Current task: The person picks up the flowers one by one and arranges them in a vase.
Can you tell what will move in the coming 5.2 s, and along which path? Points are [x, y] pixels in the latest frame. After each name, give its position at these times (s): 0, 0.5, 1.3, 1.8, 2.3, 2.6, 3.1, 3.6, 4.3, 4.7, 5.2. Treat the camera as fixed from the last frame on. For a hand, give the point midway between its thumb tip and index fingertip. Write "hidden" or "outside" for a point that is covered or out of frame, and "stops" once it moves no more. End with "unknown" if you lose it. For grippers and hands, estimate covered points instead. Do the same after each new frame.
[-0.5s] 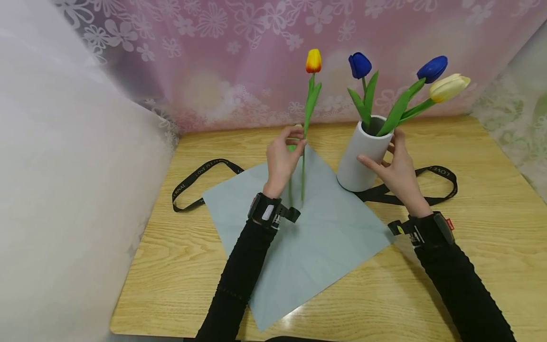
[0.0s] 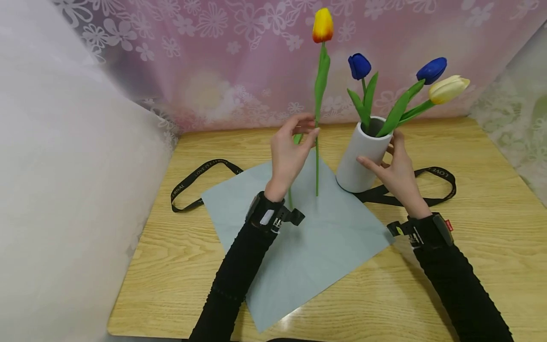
yellow-orange tulip: [319, 100] [349, 58] [387, 62] [385, 83] [376, 97] stops
left hand: [321, 123] [354, 68] [386, 85] [384, 113] [379, 111] [358, 111] [330, 105] [305, 118] [292, 148] [294, 167] [291, 167]

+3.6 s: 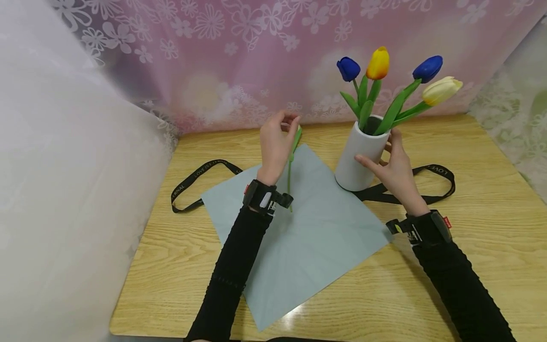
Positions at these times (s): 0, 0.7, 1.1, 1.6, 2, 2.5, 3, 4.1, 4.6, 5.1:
white tulip: [291, 160] [291, 160] [288, 157] [288, 158] [289, 158] [297, 152] [304, 137] [355, 50] [386, 57] [397, 80]
left hand: [303, 118] [290, 148] [293, 167] [290, 167] [292, 163] [301, 156] [308, 142] [360, 65] [387, 73] [390, 99]

